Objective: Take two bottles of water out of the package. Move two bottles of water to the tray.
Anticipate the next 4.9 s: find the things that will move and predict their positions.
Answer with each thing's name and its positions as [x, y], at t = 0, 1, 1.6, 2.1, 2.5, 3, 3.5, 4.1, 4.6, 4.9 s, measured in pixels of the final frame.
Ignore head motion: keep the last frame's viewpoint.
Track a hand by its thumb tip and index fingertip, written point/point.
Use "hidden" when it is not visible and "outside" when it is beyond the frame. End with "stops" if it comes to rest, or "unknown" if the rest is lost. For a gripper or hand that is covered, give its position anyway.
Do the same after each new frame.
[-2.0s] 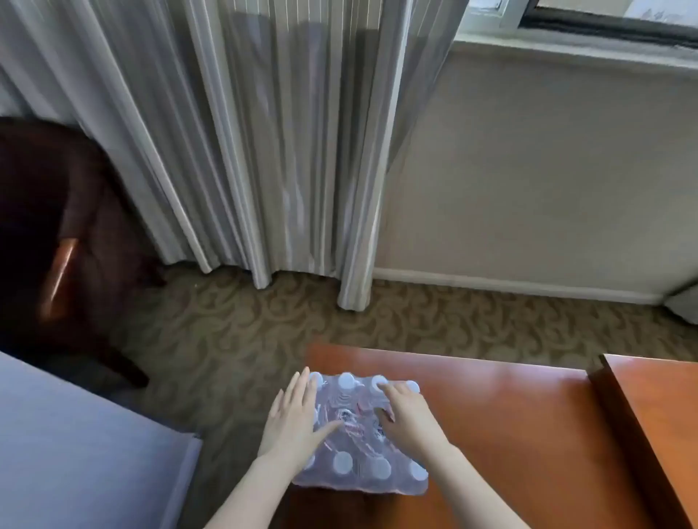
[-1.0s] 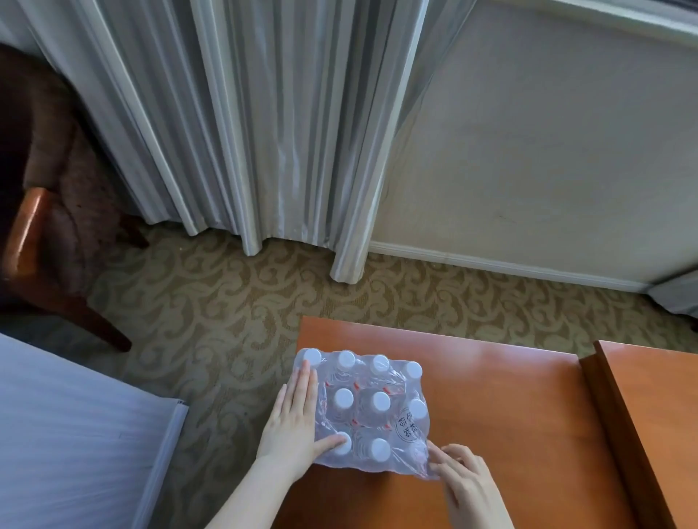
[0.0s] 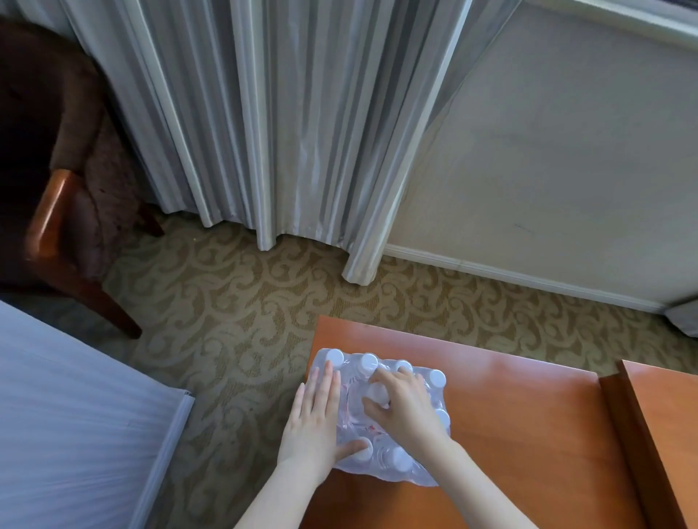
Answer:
clear water bottle with white cap: [371, 400] [421, 377] [373, 380] [365, 375] [361, 366] [362, 351] [450, 349] outside hidden hidden
clear water bottle with white cap: [405, 418] [405, 418] [405, 418] [405, 418] [406, 412] [515, 395] outside hidden hidden hidden
left hand: [371, 435]/[328, 366] [438, 388]/[438, 369] [401, 340]/[397, 344] [388, 336]/[386, 338] [382, 325]/[376, 326] [389, 301]/[380, 303] [507, 296]/[485, 302] outside unknown
right hand: [369, 392]/[374, 383] [406, 364]/[432, 365] [431, 372]/[439, 373] [399, 416]/[399, 399] [395, 412]/[412, 412] [467, 332]/[466, 327] [650, 332]/[626, 333] unknown

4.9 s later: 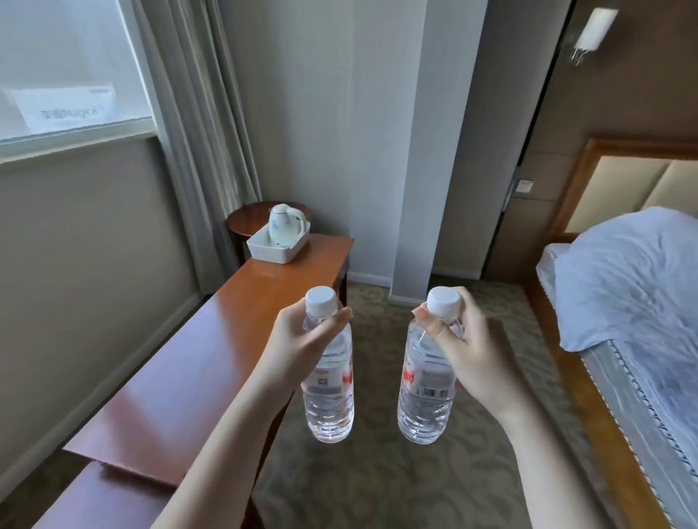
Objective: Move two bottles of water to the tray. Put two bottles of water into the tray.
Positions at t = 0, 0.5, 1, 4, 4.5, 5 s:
clear water bottle with white cap: [327, 368] [358, 236] [368, 194] [317, 225] [300, 208] [269, 210]
clear water bottle with white cap: [430, 368] [403, 201] [407, 159] hidden [306, 167] [280, 176]
left hand: [345, 309]/[339, 320] [373, 210]/[369, 216] [377, 175]/[373, 182] [314, 221]/[304, 224] [298, 203]/[292, 206] [264, 202]/[259, 204]
right hand: [419, 310]/[428, 311] [408, 196]/[414, 203] [401, 169]/[402, 175] unknown

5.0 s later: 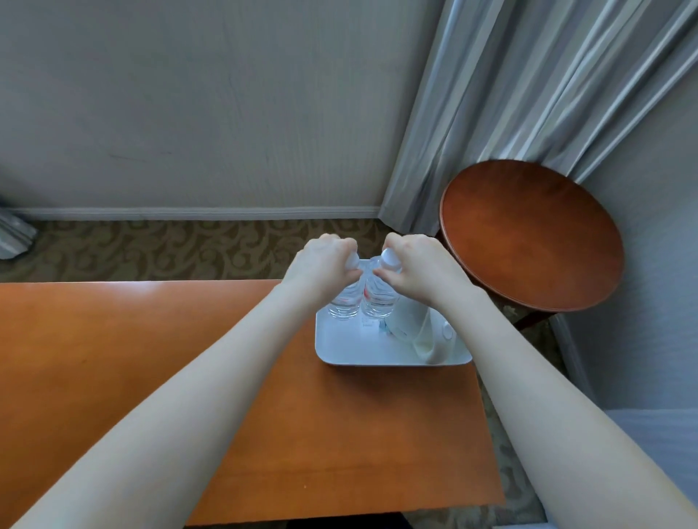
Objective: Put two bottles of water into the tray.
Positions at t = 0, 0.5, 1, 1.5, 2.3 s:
clear water bottle with white cap: [346, 291] [345, 269] [338, 272] [338, 271] [345, 276]
clear water bottle with white cap: [381, 288] [370, 268] stops
left hand: [360, 265]/[350, 254] [351, 250]/[342, 245] [344, 259]/[338, 238] [348, 245]/[333, 242] [354, 242]/[337, 248]
right hand: [374, 266]/[392, 254] [364, 252]/[380, 243] [366, 258]/[368, 238] [366, 245]/[381, 246] [363, 244]/[382, 244]

